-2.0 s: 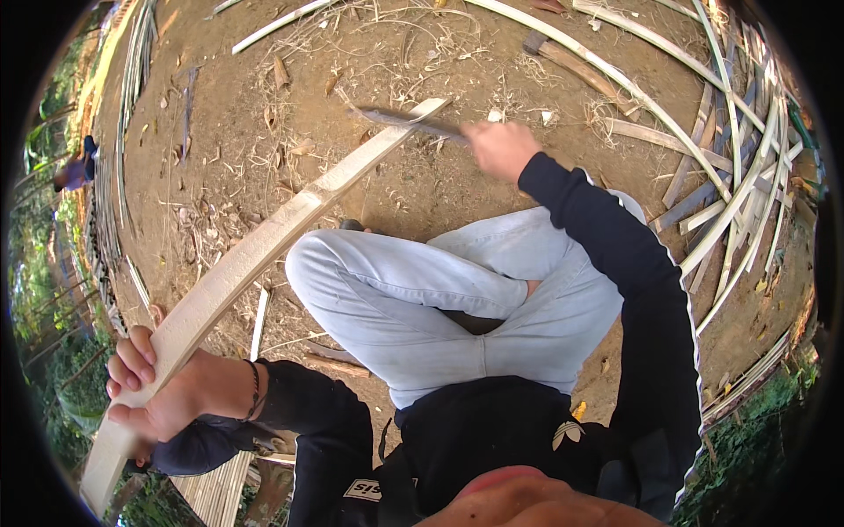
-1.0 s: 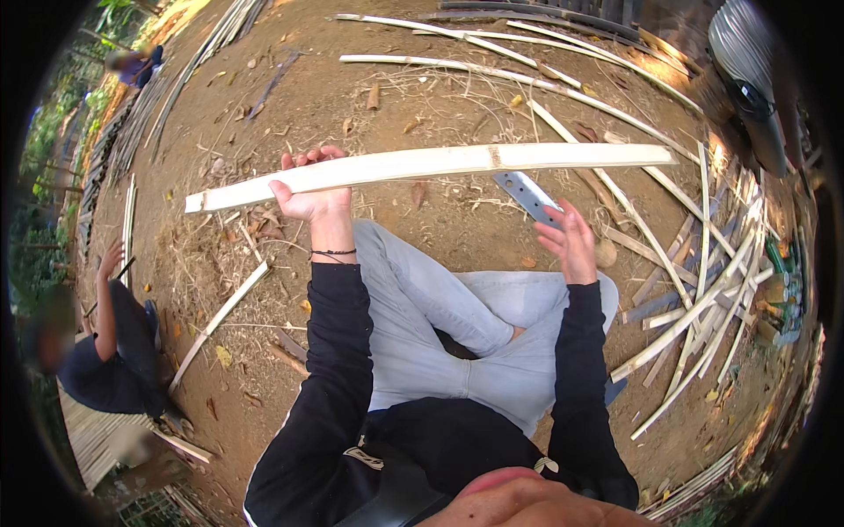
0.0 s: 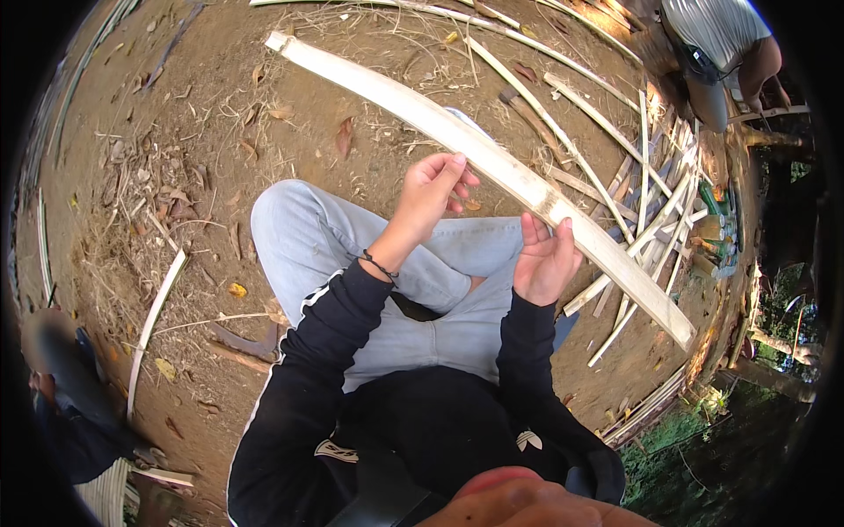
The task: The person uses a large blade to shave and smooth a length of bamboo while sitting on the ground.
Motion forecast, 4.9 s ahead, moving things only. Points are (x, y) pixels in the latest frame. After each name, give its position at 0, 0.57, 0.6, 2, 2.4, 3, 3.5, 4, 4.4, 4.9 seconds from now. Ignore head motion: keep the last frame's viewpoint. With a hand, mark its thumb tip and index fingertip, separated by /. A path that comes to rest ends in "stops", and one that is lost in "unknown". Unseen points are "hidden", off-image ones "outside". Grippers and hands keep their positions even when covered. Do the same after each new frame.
flat split bamboo strip: (488, 158) (527, 116) (529, 117) (635, 190) (601, 175) (589, 172) (595, 194) (639, 100) outside outside
wooden-handled machete with holes in the blade: (475, 128) (475, 128) (475, 128) (475, 128) (475, 128) (475, 128) (475, 128) (475, 128) (475, 128) (492, 155)
left hand: (463, 157)/(470, 168) (370, 118)/(384, 120) (363, 117)/(377, 119) (385, 98)/(364, 100) (353, 86)/(364, 95) (348, 84)/(363, 80) (309, 91)/(315, 99) (535, 114)/(526, 41) outside outside
right hand: (570, 219)/(565, 203) (622, 238)/(612, 218) (625, 239)/(616, 219) (776, 289)/(778, 266) (773, 293)/(774, 267) (745, 272)/(744, 258) (733, 257)/(732, 245) (754, 77)/(725, 40) (537, 116)/(535, 112) (497, 164)/(498, 159)

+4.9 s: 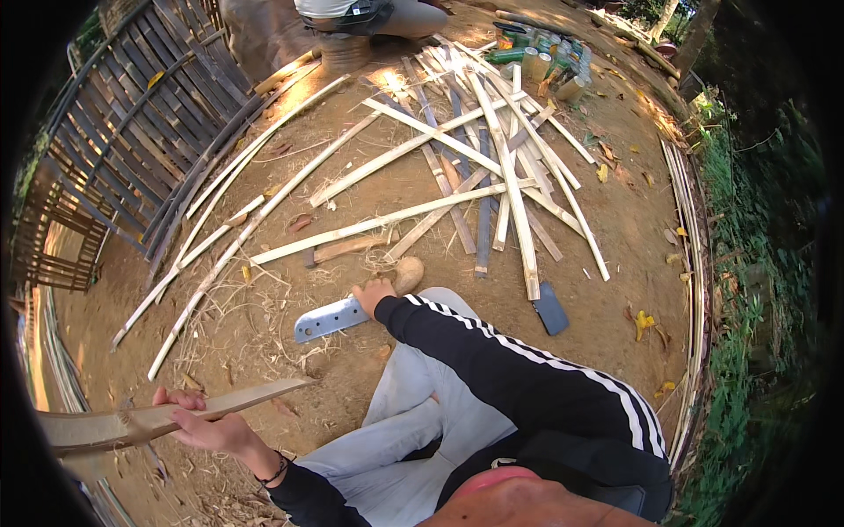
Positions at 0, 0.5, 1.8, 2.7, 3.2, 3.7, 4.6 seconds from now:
flat split bamboo strip: (165, 419) (170, 448) (299, 439) (288, 455) (292, 454) (299, 445) (322, 451)
wooden-handled machete with holes in the blade: (346, 312) (320, 309) (338, 381) (327, 359) (338, 377) (336, 392) (351, 414)
left hand: (168, 407)/(161, 389) (163, 429)/(168, 428) (304, 496)/(320, 510) (290, 526)/outside (297, 512)/(302, 522) (282, 513)/(297, 523) outside
right hand: (363, 298)/(361, 293) (344, 316)/(344, 296) (366, 348)/(361, 342) (359, 340)/(357, 335) (364, 346)/(360, 341) (356, 349)/(349, 346) (368, 352)/(348, 355)

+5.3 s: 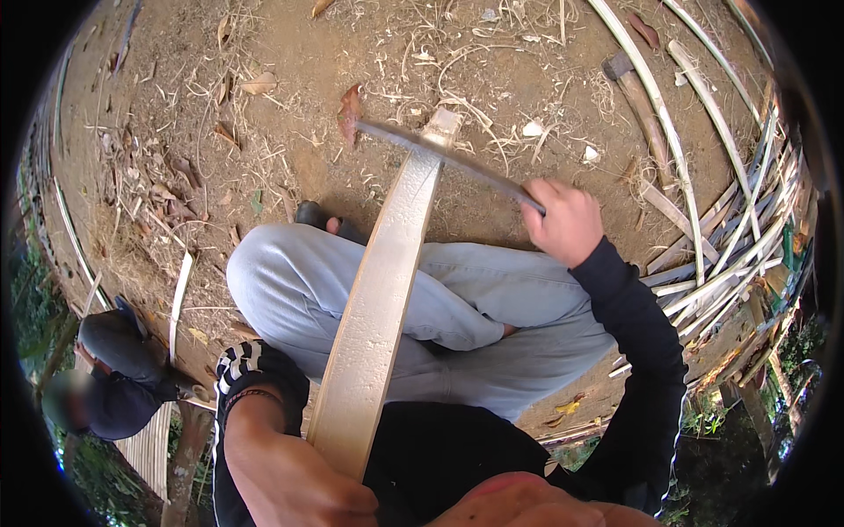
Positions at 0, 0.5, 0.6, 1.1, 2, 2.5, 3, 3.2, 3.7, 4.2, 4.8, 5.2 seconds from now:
flat split bamboo strip: (378, 300) (377, 303) (376, 305) (374, 306) (366, 296) (250, 350) hidden hidden hidden (801, 243) hidden hidden
wooden-handled machete with holes in the blade: (462, 161) (412, 236) (449, 156) (400, 225) (471, 136) (483, 130) (515, 114) (552, 82) (552, 68) (578, 108) (564, 119) (575, 108)
left hand: outside outside outside/(320, 524) outside outside/(297, 518) (203, 496)/(215, 487) unknown
right hand: (528, 218)/(532, 205) (516, 232)/(521, 215) (519, 216)/(522, 196) (505, 244)/(513, 228) (517, 180)/(528, 179) (537, 167)/(545, 165) (552, 157)/(558, 149) (572, 168)/(574, 141) (528, 171)/(558, 117) (547, 170)/(560, 122) (534, 151)/(536, 144) (541, 154)/(538, 147)

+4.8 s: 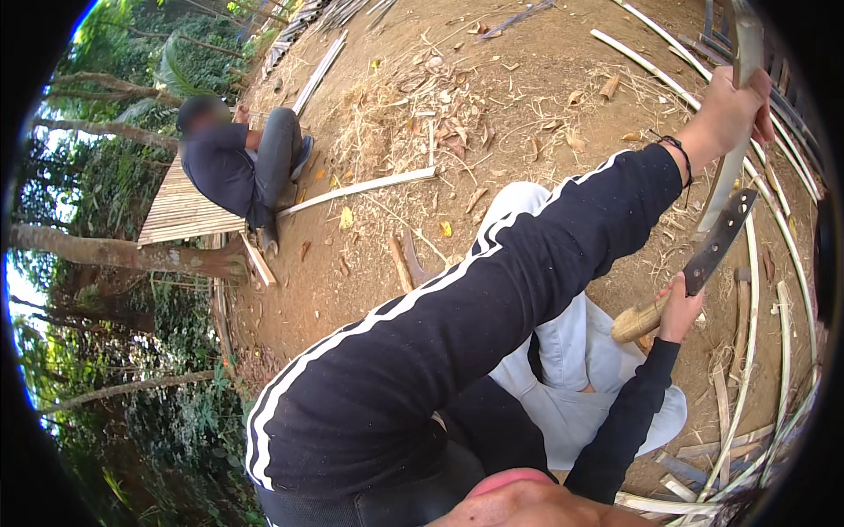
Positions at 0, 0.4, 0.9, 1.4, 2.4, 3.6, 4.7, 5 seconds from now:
flat split bamboo strip: (735, 148) (766, 121) (752, 96) (733, 160) (696, 83) (702, 118) (689, 156) (691, 162)
wooden-handled machete with holes in the blade: (703, 263) (710, 261) (711, 253) (703, 262) (699, 199) (707, 193) (719, 225) (718, 228)
right hand: (681, 272)/(683, 273) (683, 278)/(683, 277) (685, 269)/(682, 266) (703, 281)/(703, 269) (678, 259)/(690, 243) (676, 259)/(694, 240) (679, 270)/(685, 255) (679, 269)/(683, 256)

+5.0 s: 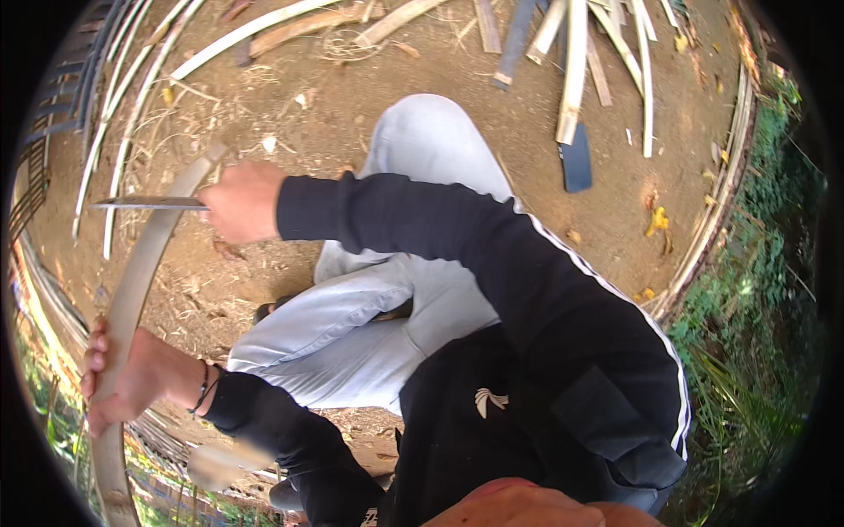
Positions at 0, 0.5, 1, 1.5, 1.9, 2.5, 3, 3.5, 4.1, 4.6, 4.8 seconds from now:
flat split bamboo strip: (123, 314) (120, 386) (129, 382) (132, 377) (136, 375) (137, 376) (136, 370) (135, 368) (145, 369) (157, 362) (158, 360)
wooden-handled machete with holes in the blade: (161, 203) (167, 218) (170, 222) (172, 214) (182, 188) (195, 175) (207, 160) (198, 172) (207, 171) (184, 257) (191, 197)
left hand: (105, 446)/(93, 378) (122, 447)/(103, 388) (129, 449)/(110, 396) (131, 453)/(116, 400) (136, 455)/(123, 402) (138, 456)/(125, 403) (135, 453)/(122, 402) (135, 453)/(121, 403) (138, 448)/(133, 406) (139, 434)/(145, 409) (138, 436)/(144, 409)
right hand: (221, 237)/(211, 226) (224, 226)/(213, 210) (222, 217)/(214, 201) (222, 211)/(216, 195) (231, 201)/(223, 187) (239, 186)/(239, 177) (246, 184)/(247, 175) (243, 183)/(248, 173) (250, 182)/(254, 173) (237, 240)/(229, 226) (235, 213)/(232, 201)

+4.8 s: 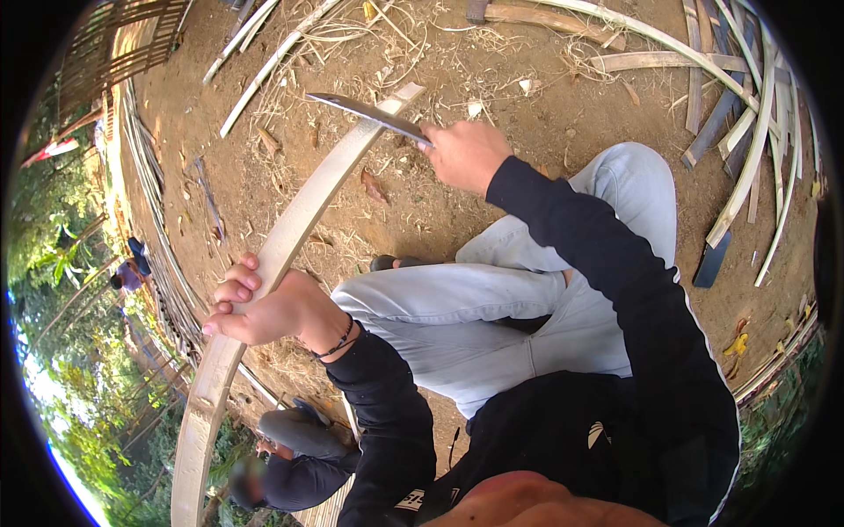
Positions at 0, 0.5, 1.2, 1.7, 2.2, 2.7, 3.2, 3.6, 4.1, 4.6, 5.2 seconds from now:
flat split bamboo strip: (272, 261) (253, 244) (258, 247) (257, 240) (252, 240) (250, 242) (250, 234) (235, 219) (238, 219) (211, 257) (177, 247)
wooden-handled machete with holes in the blade: (381, 117) (359, 135) (366, 144) (373, 127) (339, 155) (367, 119) (386, 104) (381, 103) (375, 117) (415, 92) (417, 110)
left hand: (197, 330)/(222, 305) (179, 311)/(203, 285) (178, 297)/(212, 281) (179, 276)/(196, 283) (176, 272)/(193, 282) (181, 270)/(192, 282) (187, 253)/(196, 273) (175, 232)/(177, 255) (178, 228)/(180, 246) (206, 206)/(212, 224) (184, 185)/(190, 206)
right hand: (425, 156)/(422, 143) (419, 169)/(404, 146) (440, 188)/(425, 158) (433, 168)/(419, 146) (421, 170)/(411, 152) (429, 157)/(420, 138) (434, 150)/(426, 126) (435, 148)/(432, 129) (443, 140)/(444, 131) (447, 130)/(459, 130) (451, 147)/(453, 143)

